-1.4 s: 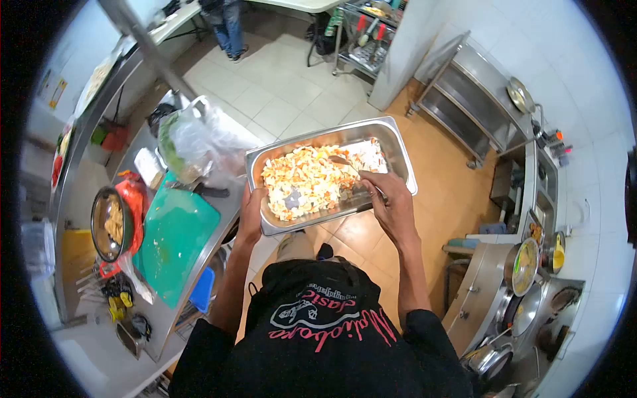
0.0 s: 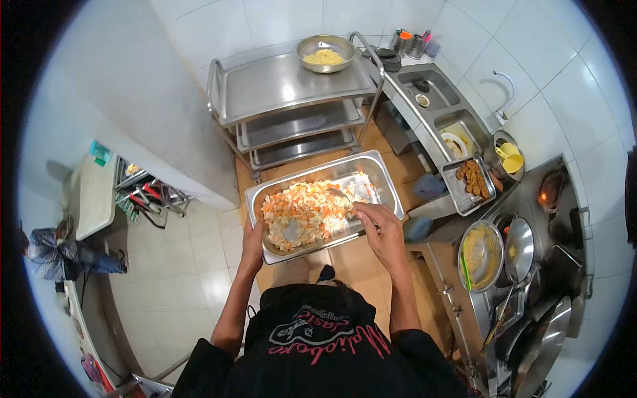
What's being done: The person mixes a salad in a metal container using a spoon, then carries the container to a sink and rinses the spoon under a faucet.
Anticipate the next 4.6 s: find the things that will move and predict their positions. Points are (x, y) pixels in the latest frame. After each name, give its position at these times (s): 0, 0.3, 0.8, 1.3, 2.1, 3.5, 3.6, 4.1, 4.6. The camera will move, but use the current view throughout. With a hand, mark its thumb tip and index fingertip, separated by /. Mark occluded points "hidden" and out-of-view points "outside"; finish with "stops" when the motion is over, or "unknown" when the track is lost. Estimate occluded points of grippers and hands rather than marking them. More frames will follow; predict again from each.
rectangular metal container of salad: (323, 206) (358, 148) (409, 104) (426, 86) (460, 92) (471, 104) stops
metal spoon: (346, 200) (380, 139) (427, 104) (442, 85) (473, 99) (482, 114) stops
left hand: (264, 222)/(263, 205) (302, 155)/(304, 147) (367, 93)/(359, 87) (388, 79)/(383, 77) (435, 77)/(433, 77) (455, 85)/(453, 85) stops
right hand: (363, 213)/(359, 204) (392, 155)/(391, 148) (438, 115)/(437, 114) (448, 92)/(447, 91) (475, 107)/(476, 104) (503, 129)/(504, 129) stops

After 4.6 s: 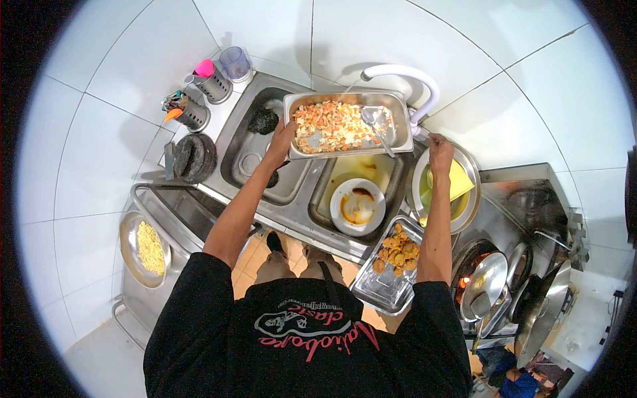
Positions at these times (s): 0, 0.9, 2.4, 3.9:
rectangular metal container of salad: (348, 124) (347, 124) (343, 129) (341, 155)
metal spoon: (376, 130) (376, 131) (373, 135) (347, 153)
left hand: (295, 122)/(295, 110) (293, 119)/(295, 110) (291, 129)/(292, 118) (285, 157)/(288, 143)
right hand: (431, 137)/(431, 133) (433, 134)/(432, 130) (443, 132)/(445, 134) (368, 162)/(362, 156)

